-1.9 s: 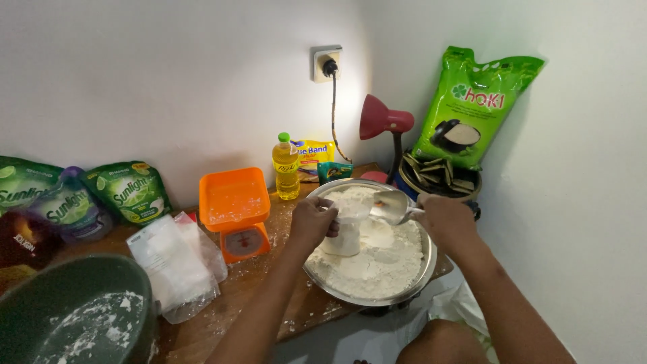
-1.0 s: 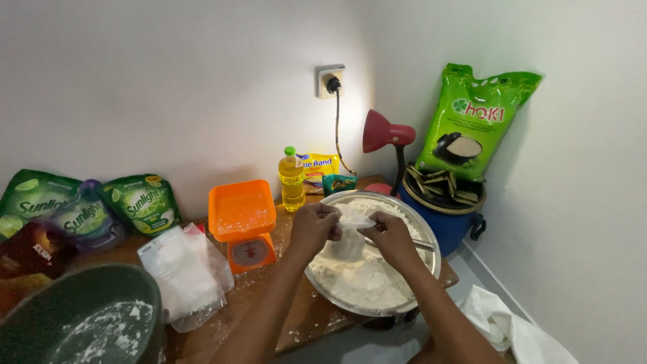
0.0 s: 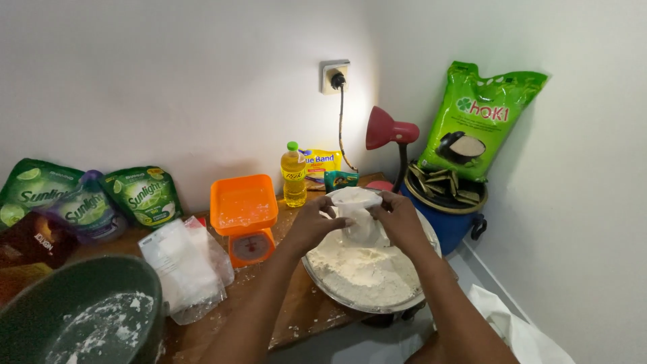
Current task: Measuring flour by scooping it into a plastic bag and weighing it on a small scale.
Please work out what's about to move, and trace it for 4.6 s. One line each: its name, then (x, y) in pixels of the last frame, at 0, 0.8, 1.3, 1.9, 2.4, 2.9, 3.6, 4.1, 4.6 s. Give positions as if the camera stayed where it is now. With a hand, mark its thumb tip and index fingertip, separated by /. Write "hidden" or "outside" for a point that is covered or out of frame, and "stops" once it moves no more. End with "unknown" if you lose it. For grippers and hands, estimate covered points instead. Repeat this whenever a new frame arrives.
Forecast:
small clear plastic bag of flour: (360, 219) (249, 181) (244, 194) (246, 196) (247, 196) (247, 197) (244, 192) (234, 182) (242, 248)
left hand: (352, 221)/(338, 208) (228, 169)/(229, 169) (227, 182)/(225, 185) (236, 187)/(226, 186) (235, 188)/(225, 186) (236, 189)/(225, 187) (232, 176)/(228, 182) (217, 163)/(217, 168) (228, 226)/(225, 232)
right hand: (371, 211)/(367, 207) (266, 163)/(264, 162) (261, 178)/(258, 177) (252, 186)/(259, 184) (252, 186)/(261, 182) (253, 186)/(262, 185) (253, 181)/(254, 179) (247, 163)/(243, 161) (251, 230)/(255, 218)

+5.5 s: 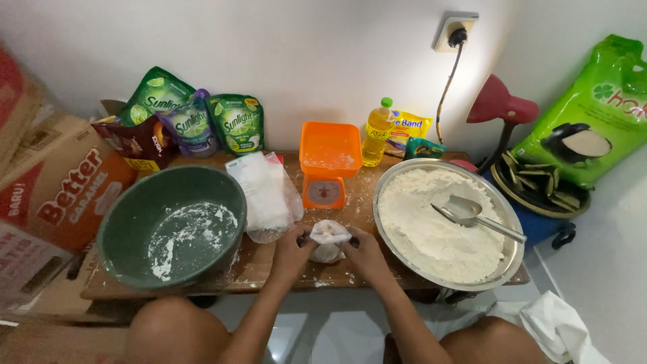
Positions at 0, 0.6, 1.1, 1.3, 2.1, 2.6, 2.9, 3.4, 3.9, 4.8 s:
small clear plastic bag of flour: (328, 244) (326, 243) (325, 244) (324, 242) (323, 240) (321, 242) (324, 237) (326, 233) (329, 230) (332, 236)
left hand: (320, 235)/(316, 234) (313, 227)/(320, 234) (321, 230)/(313, 226) (311, 222)/(306, 224) (309, 223)/(305, 217) (310, 218)/(309, 212) (304, 216)/(303, 212) (318, 208)/(305, 195) (336, 225)/(333, 211) (331, 205)/(337, 206)
right hand: (340, 243)/(340, 232) (344, 233)/(339, 237) (341, 231)/(347, 228) (347, 227)/(353, 227) (344, 219)/(342, 210) (339, 216)/(340, 212) (348, 213)/(346, 206) (344, 208)/(347, 209) (331, 204)/(331, 209) (340, 228)/(333, 224)

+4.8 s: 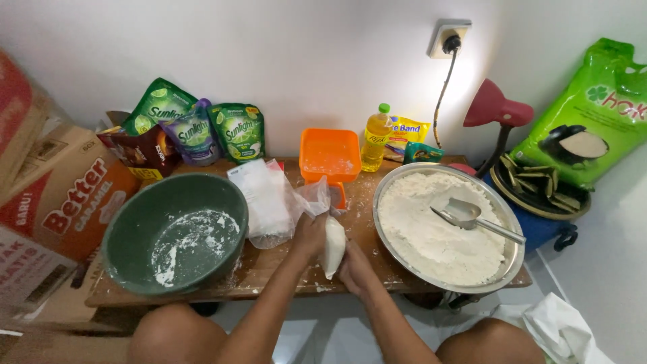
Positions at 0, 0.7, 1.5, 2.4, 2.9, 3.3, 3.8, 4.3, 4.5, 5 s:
small clear plastic bag of flour: (332, 241) (323, 229) (314, 225) (206, 201) (195, 207) (199, 204) (198, 203) (194, 200) (199, 198) (187, 207)
left hand: (329, 210)/(336, 211) (312, 207)/(326, 210) (310, 206)/(309, 200) (192, 192)/(194, 179) (180, 193)/(186, 196) (182, 195)/(183, 191) (178, 198)/(184, 185) (180, 200)/(178, 186) (176, 194)/(175, 179) (275, 237)/(277, 223)
right hand: (340, 234)/(333, 229) (340, 233)/(318, 232) (319, 233)/(314, 233) (212, 197)/(218, 202) (193, 201)/(205, 199) (194, 205)/(202, 207) (193, 205)/(199, 199) (188, 206)/(196, 194) (194, 205)/(199, 196) (295, 209)/(294, 202)

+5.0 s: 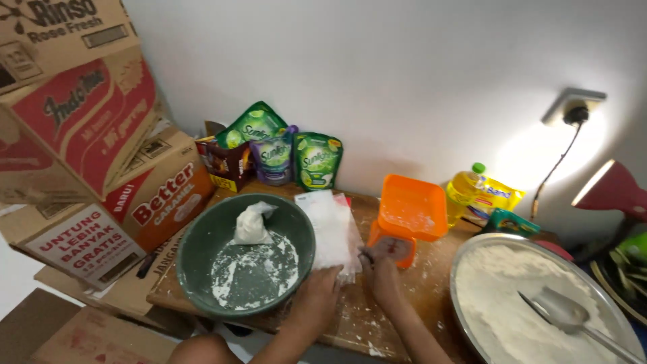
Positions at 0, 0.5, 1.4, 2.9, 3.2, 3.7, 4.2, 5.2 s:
small clear plastic bag: hidden hidden (374, 282) (390, 292) (391, 294) (396, 300) stops
left hand: (338, 283)/(342, 268) (331, 296)/(339, 291) (392, 300)/(384, 295) (391, 294)/(391, 304) (382, 286)/(387, 286) (394, 274)/(399, 280) (386, 295)/(382, 284) (392, 282)/(399, 288)
right hand: (361, 256)/(360, 248) (354, 285)/(348, 262) (394, 322)/(396, 323) (399, 304)/(402, 303) (409, 302)/(408, 305) (417, 296)/(412, 286) (403, 303)/(407, 304) (411, 296)/(399, 291)

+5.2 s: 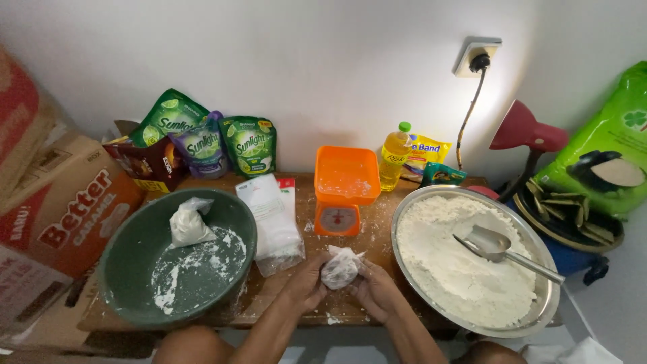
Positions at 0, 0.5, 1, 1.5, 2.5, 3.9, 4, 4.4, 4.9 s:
small clear plastic bag: (340, 269) (340, 268) (343, 263) (344, 253) (350, 265) (362, 260) (365, 257) (393, 242) (442, 225)
left hand: (335, 253)/(343, 256) (332, 258)/(338, 254) (336, 258)/(329, 249) (337, 243)/(334, 239) (344, 256)/(336, 250) (353, 260)/(349, 250) (358, 255)/(350, 246) (385, 237)/(379, 232) (431, 214)/(427, 210)
right hand: (356, 262)/(345, 259) (348, 269)/(336, 257) (355, 267)/(354, 259) (356, 256)/(358, 255) (352, 266)/(359, 251) (363, 280)/(370, 245) (369, 274)/(377, 245) (447, 252)/(452, 237) (507, 249)/(509, 253)

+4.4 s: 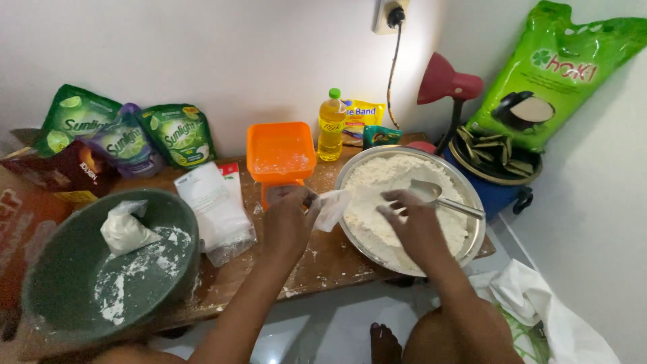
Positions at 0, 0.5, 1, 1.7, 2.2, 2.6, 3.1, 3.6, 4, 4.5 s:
metal flour scoop: (429, 194) (423, 194) (436, 181) (445, 203) (440, 187) (421, 186) (424, 182) (448, 177) (435, 198) (453, 191)
small clear plastic bag: (330, 209) (373, 185) (377, 187) (378, 188) (387, 187) (387, 191) (396, 196) stops
left hand: (321, 206)/(316, 203) (361, 177)/(359, 174) (368, 178)/(364, 175) (370, 182)/(366, 179) (378, 179)/(375, 177) (385, 179)/(384, 177) (393, 183)/(393, 180) (389, 180)/(385, 183) stops
right hand: (379, 210)/(384, 196) (438, 198)/(442, 200) (458, 186)/(467, 190) (462, 203)/(467, 201) (471, 193)/(465, 200) (453, 189)/(450, 195) (447, 174)/(455, 179) (463, 176)/(500, 190) (458, 199)/(458, 201) (484, 198)/(479, 200)

